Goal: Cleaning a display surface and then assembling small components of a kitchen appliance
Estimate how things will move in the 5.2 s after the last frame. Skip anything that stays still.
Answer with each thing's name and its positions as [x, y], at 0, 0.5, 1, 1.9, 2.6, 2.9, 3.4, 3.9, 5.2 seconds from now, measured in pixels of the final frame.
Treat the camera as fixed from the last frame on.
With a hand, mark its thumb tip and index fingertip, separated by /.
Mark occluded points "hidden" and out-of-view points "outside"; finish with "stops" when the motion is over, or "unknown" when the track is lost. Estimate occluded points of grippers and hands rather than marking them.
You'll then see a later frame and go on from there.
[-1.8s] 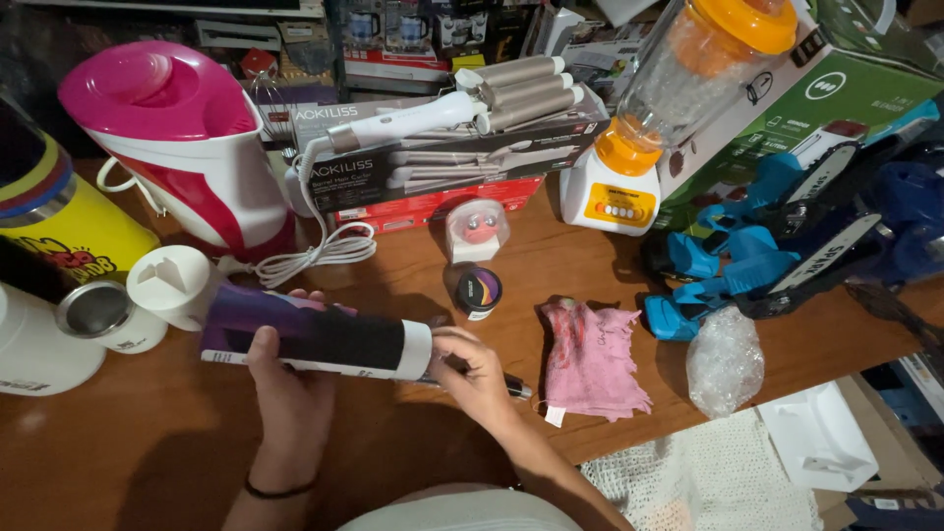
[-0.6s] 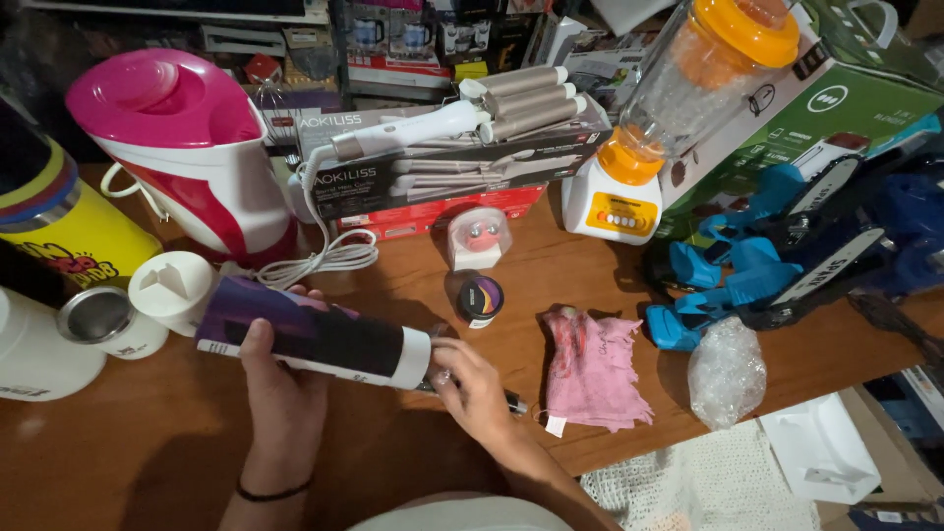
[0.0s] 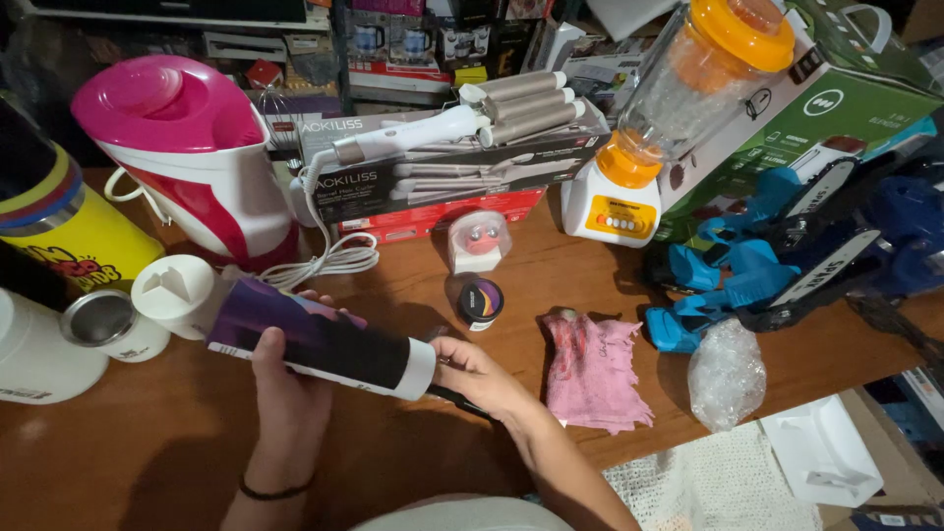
colorful cardboard tube with white rim: [320, 342] [312, 342] [320, 344] [329, 343] [347, 396] [350, 380] [379, 384] stops
black wine opener pump with clear sleeve: [457, 400] [439, 393] [443, 399] hidden [526, 359] [517, 335] [491, 413] [468, 377] [474, 358]
left hand: [277, 331]/[308, 296] [267, 327]/[301, 297] [275, 332]/[308, 300] [252, 344]/[276, 294] [384, 419]/[376, 353] [386, 394]/[368, 344] [414, 407]/[395, 349] stops
right hand: [426, 368]/[421, 365] [436, 355]/[433, 363] [423, 369]/[410, 362] [447, 369]/[429, 363] [426, 401]/[424, 386] [496, 397]/[516, 389] [453, 415]/[458, 388] [491, 386]/[514, 355] [485, 379]/[517, 359]

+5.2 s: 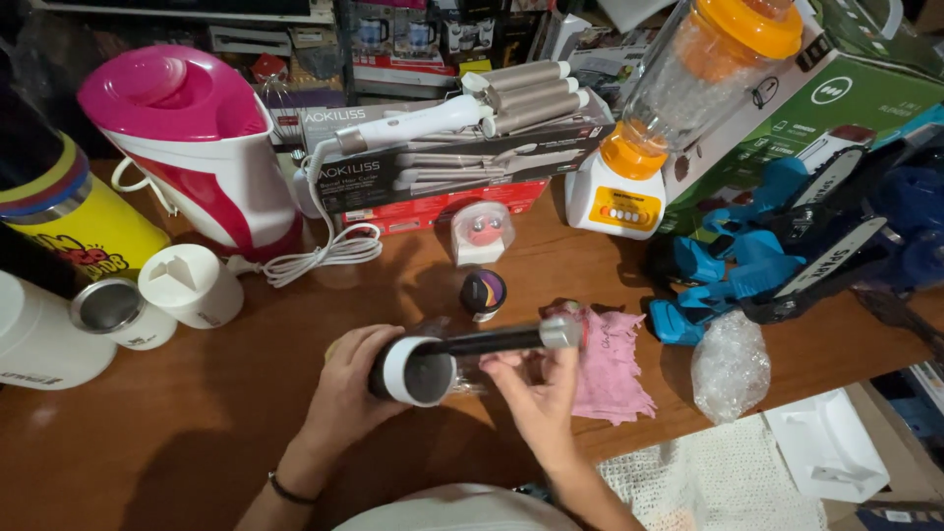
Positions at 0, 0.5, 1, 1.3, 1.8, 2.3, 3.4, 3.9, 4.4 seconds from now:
colorful cardboard tube with white rim: [383, 366] [378, 364] [368, 364] [363, 358] [331, 353] [339, 369] [290, 367] [280, 367] [265, 367]
black wine opener pump with clear sleeve: [479, 344] [473, 345] [480, 340] [482, 328] [437, 328] [433, 385] [470, 386] [491, 387] [496, 385]
clear pourer in plastic wrap: hidden hidden hidden hidden [504, 345] [498, 331] [505, 318] stops
left hand: [420, 395]/[401, 333] [422, 384]/[399, 331] [411, 373]/[396, 331] [404, 370]/[384, 324] [370, 360]/[339, 316] [371, 381]/[342, 331] [320, 380]/[330, 334] [313, 380]/[333, 338] [299, 375]/[318, 338]
right hand: [490, 365]/[522, 345] [442, 379]/[438, 368] [450, 377]/[447, 387] [450, 360]/[447, 362] [532, 335]/[531, 336] [535, 334]/[531, 330] [502, 405]/[496, 380] [531, 406]/[527, 382] [556, 406]/[551, 382]

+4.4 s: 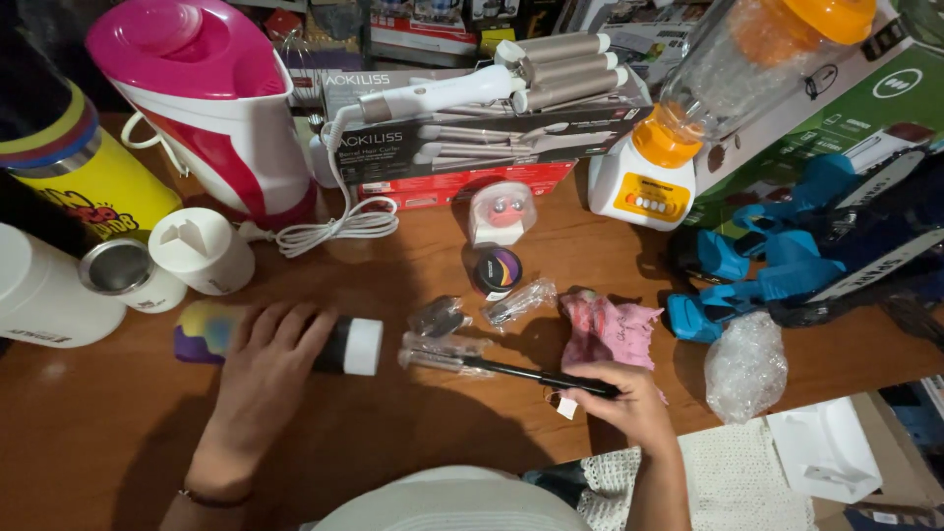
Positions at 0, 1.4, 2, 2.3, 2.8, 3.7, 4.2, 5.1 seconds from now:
black wine opener pump with clear sleeve: [509, 370] [483, 353] [477, 349] [449, 325] [477, 336] [486, 341] [471, 330] [581, 349]
left hand: [310, 348]/[331, 312] [448, 355]/[429, 294] [463, 353]/[439, 291] [411, 307]/[379, 245] [446, 326]/[420, 261] [458, 336]/[419, 262] [425, 319]/[397, 269] [464, 391]/[472, 345]
right hand: [569, 395]/[565, 371] [497, 369]/[497, 349] [485, 366]/[480, 345] [512, 371]/[500, 355] [514, 362]/[502, 346] [515, 362]/[506, 343] [514, 357]/[509, 336] [594, 340]/[566, 314]

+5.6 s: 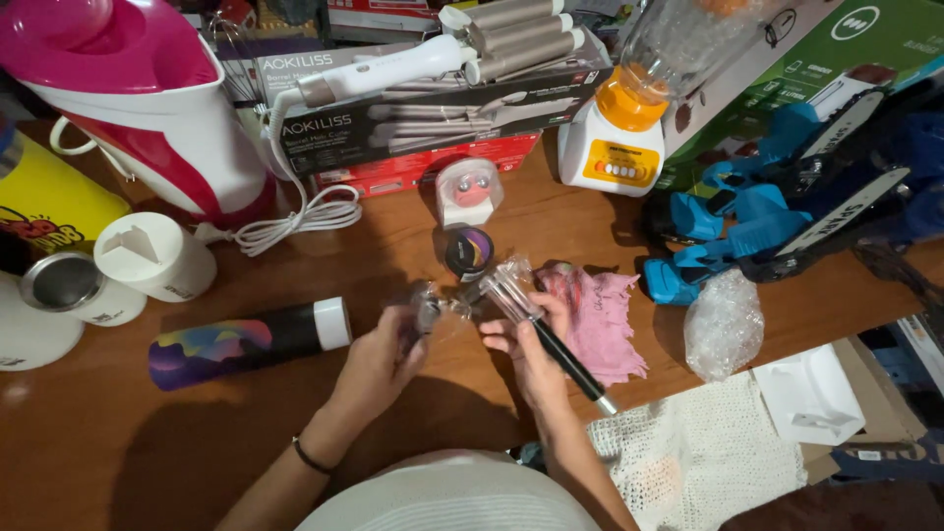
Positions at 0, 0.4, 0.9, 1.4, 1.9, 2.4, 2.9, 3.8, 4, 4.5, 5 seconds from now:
black wine opener pump with clear sleeve: [543, 335] [495, 348] [486, 354] [533, 360] [517, 346] [514, 341] [505, 343] [511, 341] [515, 342] [528, 347] [525, 347]
black vacuum stopper with clear plunger: [423, 317] [423, 322] [353, 284] [403, 307] [391, 341] [376, 341] [395, 346] [398, 350] [397, 347] [395, 332] [394, 334]
small clear plastic wrapper: [431, 311] [423, 321] [419, 317] [439, 341] stops
left hand: [425, 348]/[420, 317] [427, 327]/[418, 316] [374, 298]/[366, 277] [395, 324]/[399, 294] [408, 353]/[415, 314] [394, 355]/[399, 323] [416, 368]/[406, 326] [402, 371]/[396, 339] [399, 368]/[390, 337] [386, 339]/[386, 317] [392, 344]/[386, 316]
right hand: [525, 321]/[536, 297] [451, 343]/[491, 298] [449, 345]/[479, 311] [512, 356]/[516, 326] [508, 345]/[499, 317] [512, 347]/[504, 320] [501, 350]/[492, 325] [515, 347]/[494, 325] [516, 351]/[498, 324] [517, 358]/[515, 323] [513, 358]/[512, 325]

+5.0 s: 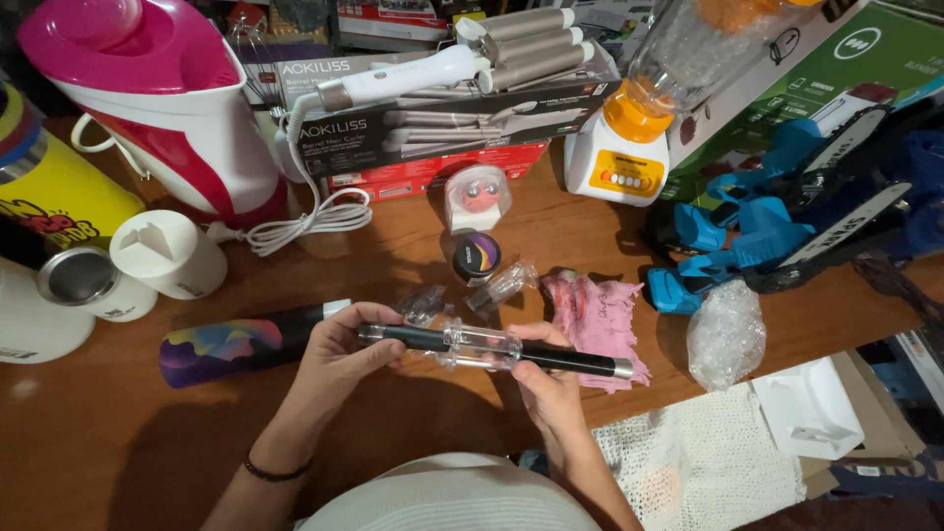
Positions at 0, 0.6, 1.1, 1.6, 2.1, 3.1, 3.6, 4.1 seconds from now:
black wine opener pump with clear sleeve: [531, 353] [530, 355] [522, 352] [512, 356] [506, 351] [443, 353] [425, 351] [416, 345]
black vacuum stopper with clear plunger: [403, 336] [403, 338] [409, 333] [430, 340] [434, 331] [371, 286] [366, 277] [348, 268]
left hand: [401, 346]/[395, 318] [406, 357]/[401, 326] [408, 345]/[392, 311] [427, 355]/[419, 329] [416, 341]/[420, 327] [400, 291]/[382, 267] [404, 291]/[384, 246] [387, 282]/[365, 234]
right hand: [520, 363]/[518, 330] [513, 366]/[517, 332] [507, 361]/[505, 328] [500, 367]/[496, 337] [489, 364]/[496, 332] [460, 379]/[449, 346] [454, 392]/[431, 389] [460, 396]/[438, 395]

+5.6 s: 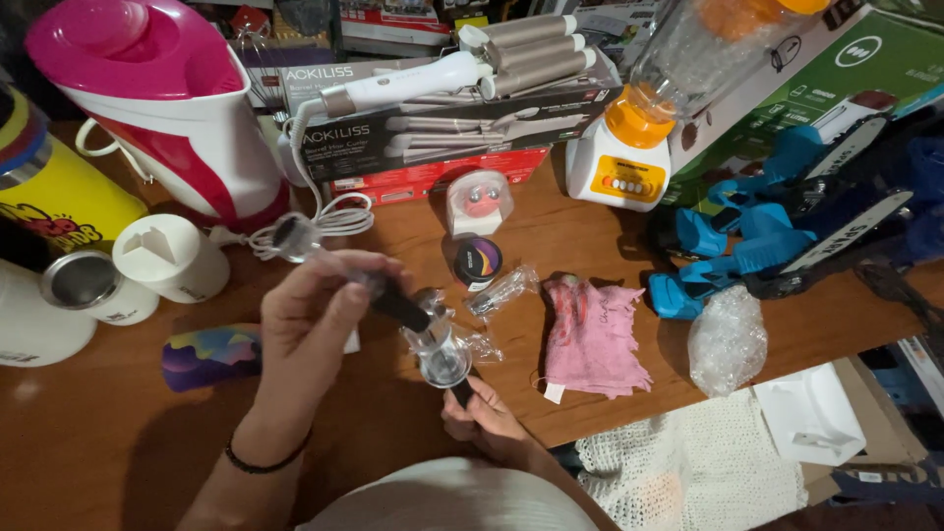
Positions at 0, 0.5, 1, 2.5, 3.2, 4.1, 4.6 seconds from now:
black wine opener pump with clear sleeve: [454, 379] [457, 378] [457, 375] [459, 352] [448, 277] [447, 259] [433, 245]
black vacuum stopper with clear plunger: [372, 288] [388, 321] [392, 321] [353, 318] [388, 293] [367, 305] [362, 306]
left hand: [362, 288]/[383, 270] [441, 364]/[429, 310] [443, 354]/[436, 313] [400, 343]/[393, 309] [414, 311]/[416, 285] [397, 317]/[384, 279] [394, 318]/[383, 285]
right hand: [474, 402]/[455, 413] [477, 402]/[453, 409] [475, 396]/[449, 404] [488, 381]/[491, 351] [472, 282]/[497, 247] [460, 257]/[475, 223] [427, 241]/[432, 190]

